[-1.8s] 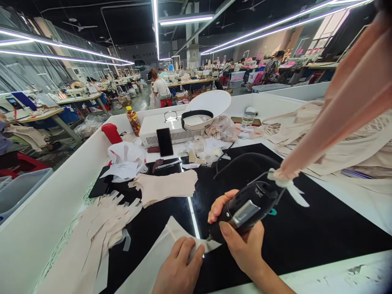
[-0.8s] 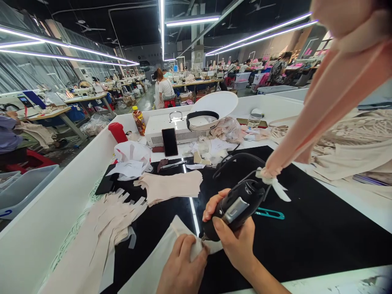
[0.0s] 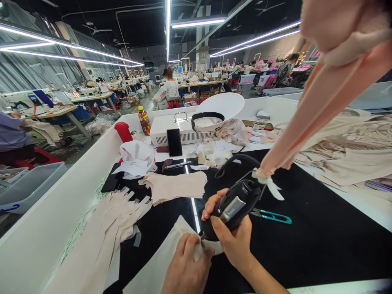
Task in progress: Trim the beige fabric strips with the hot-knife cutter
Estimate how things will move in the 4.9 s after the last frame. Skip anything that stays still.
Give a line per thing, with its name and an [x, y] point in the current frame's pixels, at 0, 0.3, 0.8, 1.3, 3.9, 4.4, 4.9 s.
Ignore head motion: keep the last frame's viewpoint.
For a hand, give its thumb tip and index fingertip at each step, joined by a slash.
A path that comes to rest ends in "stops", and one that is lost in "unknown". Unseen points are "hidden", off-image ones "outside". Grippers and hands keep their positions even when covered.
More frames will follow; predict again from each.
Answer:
black hot-knife cutter: [233, 207] [244, 207] [290, 223] stops
beige fabric piece: [167, 255] [167, 253] [187, 262] [183, 240] [157, 276] [168, 267] [170, 243]
left hand: [203, 256]/[212, 246] [200, 256]/[212, 247] [195, 230]/[199, 238] [186, 204]/[185, 192] [164, 244]/[158, 253] [166, 231]/[160, 246] [166, 219]/[167, 230]
right hand: [209, 212]/[219, 197] [214, 210]/[224, 194] [258, 224]/[259, 221] unknown

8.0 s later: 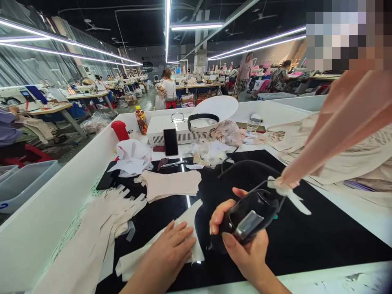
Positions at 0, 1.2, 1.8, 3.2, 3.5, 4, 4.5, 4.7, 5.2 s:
black hot-knife cutter: [251, 217] [239, 224] [236, 226] [238, 228] [236, 227] stops
left hand: [187, 248]/[197, 241] [201, 248]/[203, 253] [201, 253]/[202, 258] [197, 254]/[202, 256] [200, 253]/[200, 260] stops
right hand: [224, 227]/[235, 192] [227, 239]/[234, 203] [226, 240]/[234, 203] [225, 239]/[233, 204] [224, 237]/[233, 204] [223, 239]/[233, 205] [224, 235]/[234, 203] [223, 232]/[233, 200] [219, 229]/[231, 201]

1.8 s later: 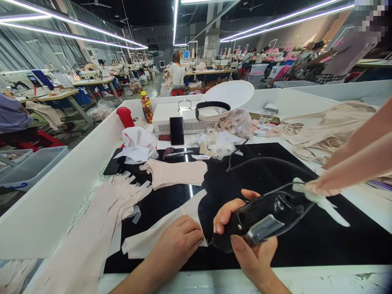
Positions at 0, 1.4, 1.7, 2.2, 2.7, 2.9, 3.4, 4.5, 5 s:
black hot-knife cutter: [261, 220] [262, 222] [260, 222] [260, 221] [260, 220] [260, 219] [256, 220] [253, 221] [279, 233]
beige fabric piece: [165, 229] [165, 229] [165, 229] [165, 228] [164, 228] [164, 229] [165, 229] [164, 228] [165, 238]
left hand: [204, 240]/[205, 244] [200, 240]/[205, 242] [203, 239]/[202, 246] [201, 238]/[202, 245] [201, 239]/[202, 246] [202, 239]/[202, 246] [202, 240]/[203, 246] [200, 239]/[204, 242] [198, 254]/[204, 258]
right hand: [235, 231]/[245, 195] [234, 230]/[244, 196] [233, 228]/[244, 196] [232, 230]/[244, 196] [232, 226]/[245, 194] [232, 223]/[244, 191] [227, 220]/[242, 192] [224, 221]/[240, 195] [241, 235]/[252, 199]

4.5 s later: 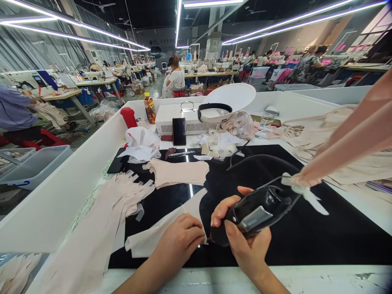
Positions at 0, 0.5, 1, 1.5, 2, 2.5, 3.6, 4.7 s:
black hot-knife cutter: [255, 214] [276, 225] [262, 181] [256, 181] [253, 181] [252, 181] [257, 182] [258, 187]
beige fabric piece: [167, 226] [167, 235] [159, 241] [163, 238] [162, 237] [161, 235] [161, 238] [158, 240]
left hand: [202, 237]/[206, 241] [200, 251]/[205, 255] [203, 228]/[210, 231] [206, 218]/[210, 217] [204, 218]/[211, 217] [204, 218]/[210, 217] [206, 219]/[211, 217] [204, 223]/[208, 225]
right hand: [226, 217]/[242, 193] [244, 229]/[254, 196] [237, 183]/[253, 169] [231, 183]/[246, 170] [228, 185]/[243, 178] [228, 185]/[243, 180] [229, 186]/[245, 177] [231, 191]/[245, 183]

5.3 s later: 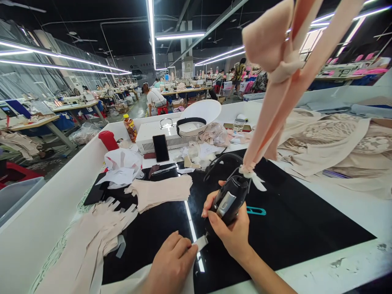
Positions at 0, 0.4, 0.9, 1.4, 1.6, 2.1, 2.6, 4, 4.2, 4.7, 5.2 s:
black hot-knife cutter: [228, 201] [229, 201] [219, 203] [228, 201] [226, 202] [227, 213] [234, 209] [249, 231] [251, 233] [255, 240] [259, 243]
beige fabric piece: [141, 278] [141, 279] [142, 281] [142, 281] [142, 281] [141, 283] [141, 282] [154, 263] [153, 263] [154, 264] [158, 263]
left hand: [191, 249]/[198, 249] [190, 251]/[198, 250] [192, 253]/[198, 249] [192, 255]/[198, 249] [191, 254]/[198, 250] [192, 255]/[198, 251] [190, 255]/[197, 252] [172, 259]/[190, 243] [175, 257]/[190, 248] [174, 262]/[190, 251] [207, 288]/[203, 256]
right hand: [207, 208]/[219, 188] [207, 207]/[219, 187] [196, 210]/[208, 198] [205, 208]/[218, 186] [203, 207]/[215, 187] [204, 221]/[215, 194] [211, 215]/[223, 191] [218, 231]/[237, 210] [218, 234]/[237, 213] [220, 241]/[239, 218] [225, 244]/[242, 221]

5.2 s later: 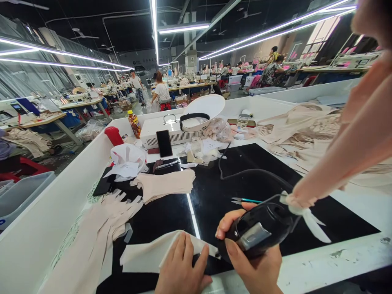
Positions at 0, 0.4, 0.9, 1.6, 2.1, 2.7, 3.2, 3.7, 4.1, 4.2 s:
black hot-knife cutter: [258, 229] [259, 218] [233, 208] [224, 202] [217, 201] [224, 211] [217, 204] [216, 202] [212, 202] [211, 203]
left hand: [208, 273]/[205, 245] [213, 284]/[206, 248] [216, 285]/[207, 247] [220, 283]/[210, 246] [216, 282]/[207, 248] [199, 271]/[195, 250] [201, 275]/[195, 251] [200, 273]/[196, 252] [201, 272]/[197, 253] [198, 271]/[196, 252]
right hand: [226, 230]/[243, 210] [228, 220]/[243, 198] [208, 213]/[223, 192] [202, 206]/[216, 186] [197, 205]/[209, 187] [200, 216]/[215, 195] [196, 209]/[210, 187] [195, 207]/[208, 187] [192, 207]/[205, 187] [191, 206]/[204, 187]

